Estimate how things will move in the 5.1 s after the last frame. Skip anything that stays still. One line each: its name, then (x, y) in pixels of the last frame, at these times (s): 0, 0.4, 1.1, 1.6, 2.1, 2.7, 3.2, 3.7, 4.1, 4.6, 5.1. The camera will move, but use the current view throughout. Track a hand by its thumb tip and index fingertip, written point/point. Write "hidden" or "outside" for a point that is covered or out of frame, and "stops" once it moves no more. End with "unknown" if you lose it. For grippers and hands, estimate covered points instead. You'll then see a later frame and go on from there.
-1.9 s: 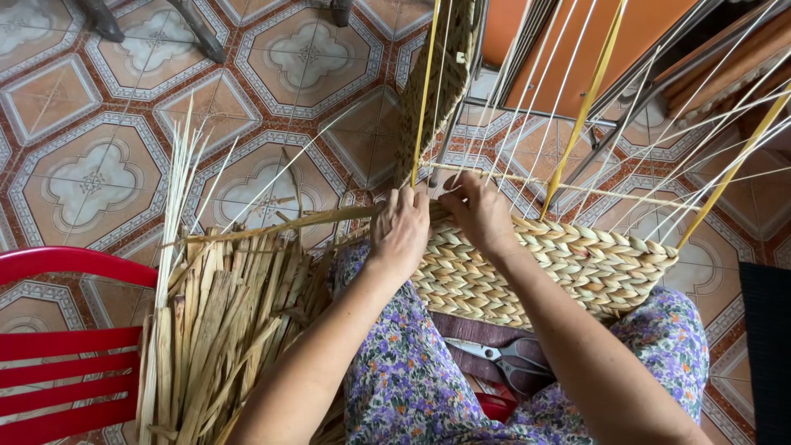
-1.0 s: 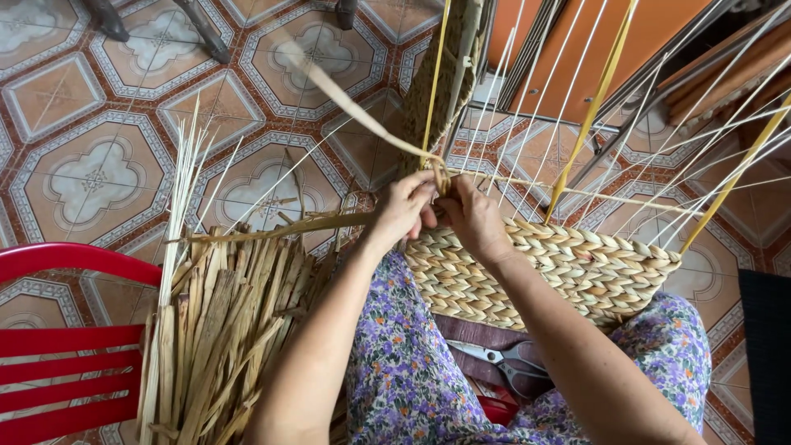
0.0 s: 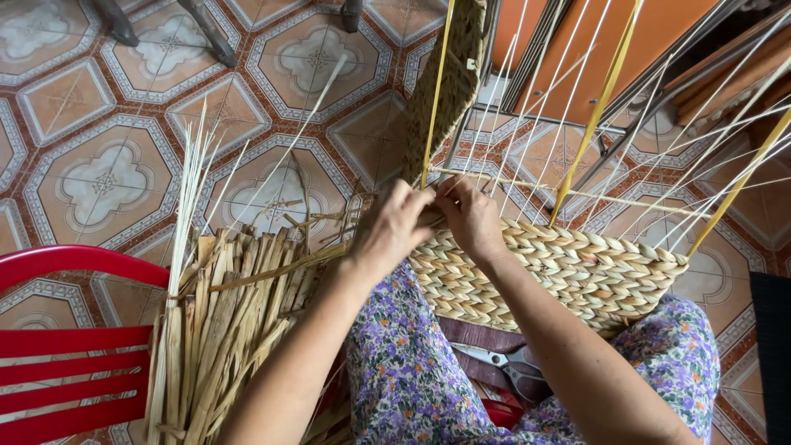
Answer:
dried water hyacinth strand: (297, 263) (285, 234) (380, 117) (335, 115) (486, 184) (349, 176) (335, 194) (315, 200) (261, 176) (379, 303) (366, 286)
left hand: (428, 227)/(427, 194) (405, 214)/(404, 210) (413, 218)/(411, 209) (412, 194)/(424, 183) (396, 193)/(409, 195) (335, 187)/(343, 194) (401, 266)/(409, 265) (411, 226)/(414, 220) (399, 209)/(405, 213) (411, 198)/(414, 207) (415, 194)/(429, 203)
right hand: (442, 193)/(444, 192) (426, 213)/(426, 185) (435, 192)/(441, 187) (436, 227)/(432, 188) (465, 230)/(455, 209) (481, 267)/(469, 261) (438, 201)/(430, 187) (398, 207)/(417, 207) (399, 186)/(411, 201) (436, 194)/(426, 187) (437, 205)/(442, 192)

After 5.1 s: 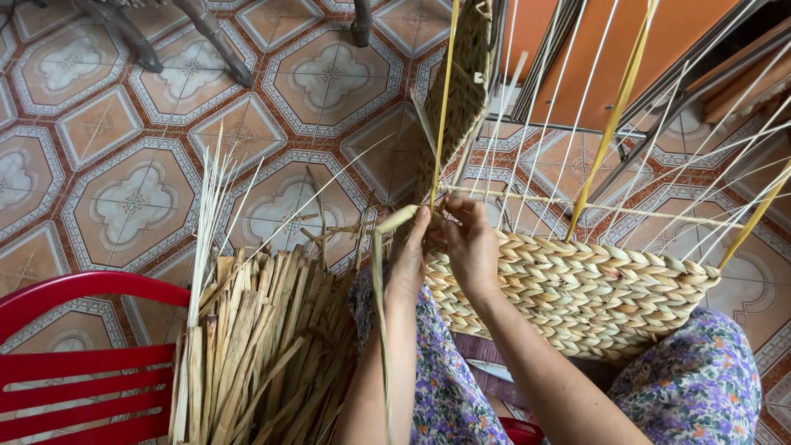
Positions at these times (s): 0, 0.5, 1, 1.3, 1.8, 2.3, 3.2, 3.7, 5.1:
dried water hyacinth strand: (379, 303) (356, 282) (437, 319) (451, 318) (456, 301) (480, 301) (504, 216) (524, 250) (510, 286)
left hand: (423, 210)/(439, 218) (416, 216)/(430, 217) (421, 231)/(425, 219) (426, 227)/(431, 221) (422, 213)/(429, 209) (426, 204)/(429, 200) (445, 207)/(444, 209) (447, 207)/(453, 212) (453, 216)/(457, 213)
right hand: (447, 219)/(451, 206) (437, 225)/(443, 207) (436, 236)/(441, 232) (443, 228)/(440, 218) (438, 226)/(434, 217) (519, 279)/(509, 293) (500, 228)/(498, 188) (527, 258)/(527, 250) (493, 218)/(487, 186)

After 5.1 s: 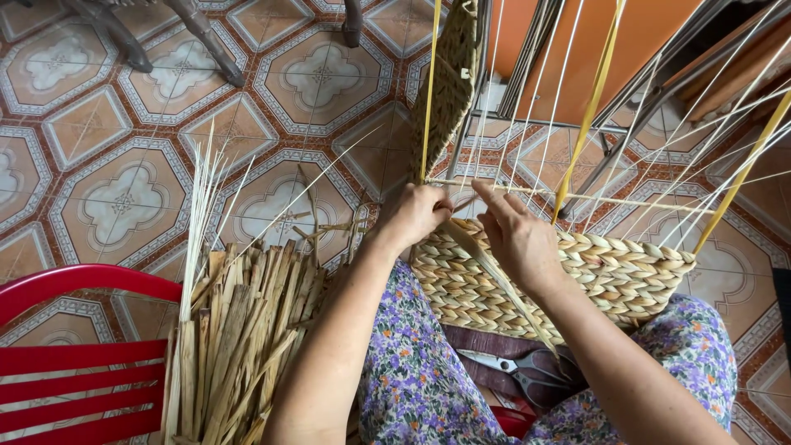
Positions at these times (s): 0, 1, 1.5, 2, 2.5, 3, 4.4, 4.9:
dried water hyacinth strand: (501, 282) (495, 267) (495, 267) (495, 267) (502, 274) (507, 280) (549, 183) (542, 202)
long dried strand with curled tip: hidden hidden (258, 346) (433, 265) (651, 314) (627, 284) (608, 313) (669, 390)
left hand: (444, 213)/(448, 210) (302, 213)/(302, 203) (284, 296)/(280, 305) (425, 261)/(430, 264) (442, 208)/(437, 199) (440, 217)/(439, 215) (452, 206)/(449, 210) (458, 211)/(463, 215)
right hand: (483, 215)/(477, 183) (535, 240)/(528, 235) (580, 252)/(572, 246) (493, 268)/(484, 232) (755, 251)/(752, 239) (482, 223)/(481, 217) (487, 227)/(481, 218) (505, 218)/(487, 212)

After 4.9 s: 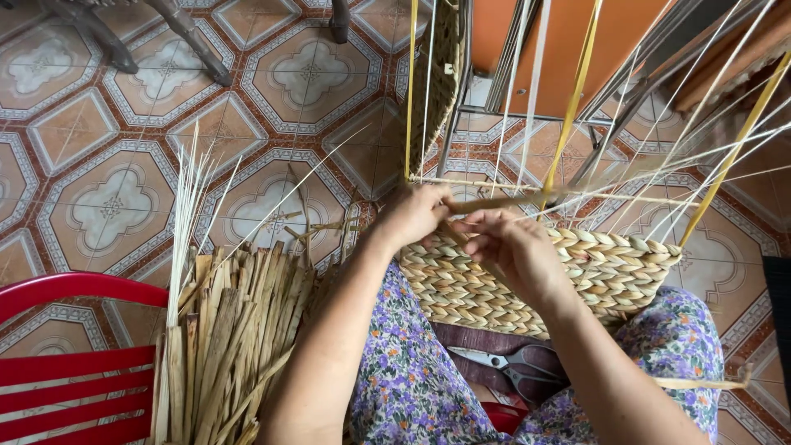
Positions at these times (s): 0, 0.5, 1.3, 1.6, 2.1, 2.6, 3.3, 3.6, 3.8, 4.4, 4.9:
dried water hyacinth strand: (531, 199) (522, 292) (561, 227) (486, 219) (517, 164) (519, 310) (567, 246) (557, 247) (505, 222) (553, 138) (540, 275)
long dried strand with curled tip: (655, 382) (511, 229) (610, 326) (636, 283) (617, 226) (636, 256) (669, 294) (672, 296) (675, 300) (617, 325) (552, 243)
left hand: (447, 209)/(453, 213) (460, 203)/(467, 205) (458, 196)/(450, 189) (466, 220)/(471, 218) (455, 213)/(463, 208) (462, 222)/(474, 221) (475, 214)/(471, 197) (466, 205)/(467, 193) (484, 225)/(488, 215) (473, 207)/(478, 205) (490, 211)/(494, 214)
right hand: (492, 216)/(475, 210) (512, 230)/(526, 227) (478, 242)/(489, 236) (490, 216)/(500, 214) (480, 208)/(485, 198) (508, 228)/(513, 206) (493, 250)/(504, 242) (511, 239)/(511, 232) (517, 219)/(519, 215) (515, 207)/(506, 210) (543, 237)/(556, 233)

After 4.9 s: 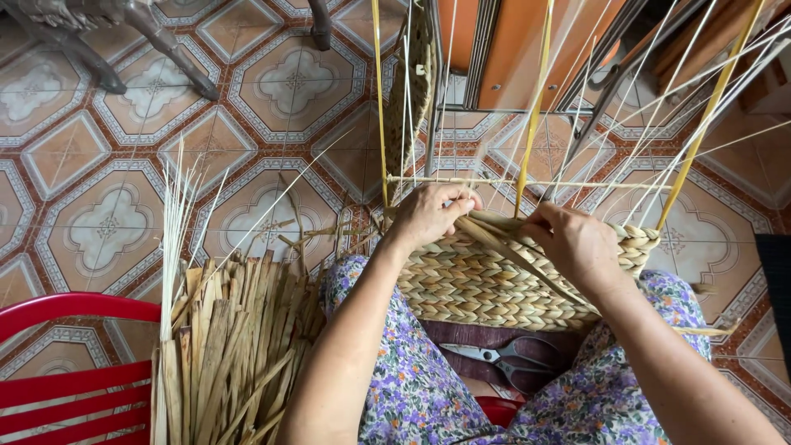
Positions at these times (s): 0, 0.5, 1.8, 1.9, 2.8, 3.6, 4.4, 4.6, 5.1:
dried water hyacinth strand: (525, 266) (557, 236) (504, 278) (503, 278) (505, 302) (493, 265) (543, 178) (534, 276) (535, 268)
long dried strand with curled tip: (531, 232) (610, 315) (614, 249) (639, 211) (572, 251) (593, 259) (625, 315) (554, 234) (558, 226)
left hand: (470, 205)/(474, 208) (464, 207)/(444, 203) (482, 205)/(483, 208) (482, 207)/(482, 208) (493, 218)/(495, 213) (482, 202)/(478, 199) (483, 204)/(484, 210) (492, 203)/(499, 208) (473, 206)/(469, 203)
right hand: (522, 227)/(536, 223) (495, 261)/(510, 224) (529, 225)/(515, 204) (572, 215)/(583, 175) (536, 245)/(552, 204) (488, 280)/(499, 268) (504, 225)/(505, 225) (527, 226)/(538, 193) (549, 225)/(568, 212)

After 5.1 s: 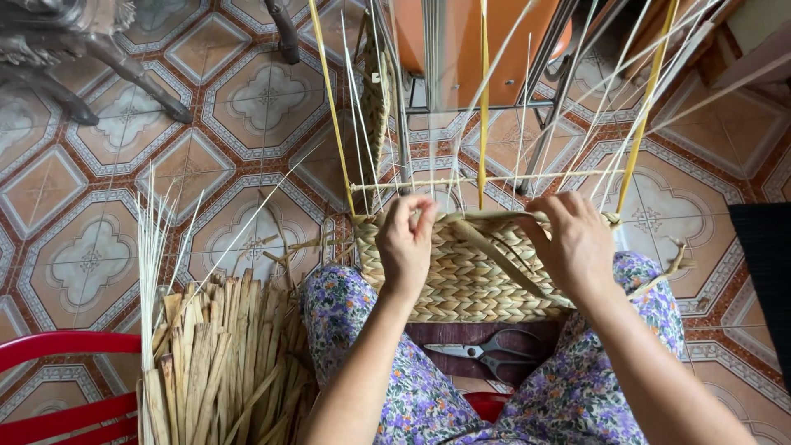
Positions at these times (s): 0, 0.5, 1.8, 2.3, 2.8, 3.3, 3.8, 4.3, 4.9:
woven straw panel on yellow wire frame: (483, 247) (483, 248) (478, 246) (477, 246) (479, 246) (476, 243) (468, 255) (471, 248) (466, 253)
dried water hyacinth strand: (507, 263) (489, 216) hidden hidden (500, 245) (517, 269) stops
long dried strand with curled tip: (525, 220) (625, 273) (558, 187) (550, 202) (495, 191) (432, 185) (523, 240) (561, 234) (590, 246)
left hand: (443, 208)/(440, 204) (477, 224)/(477, 220) (471, 224)/(464, 229) (466, 204)/(463, 196) (463, 202)/(465, 209) (351, 220)/(341, 203) (352, 234)/(360, 228) (354, 228)/(357, 221) (353, 236)/(352, 232)
right hand: (516, 220)/(534, 205) (509, 211)/(517, 208) (489, 217)/(489, 194) (502, 202)/(496, 194) (512, 196)/(508, 196) (537, 215)/(533, 213) (528, 247)/(532, 244) (617, 232)/(602, 231) (633, 238)/(615, 241)

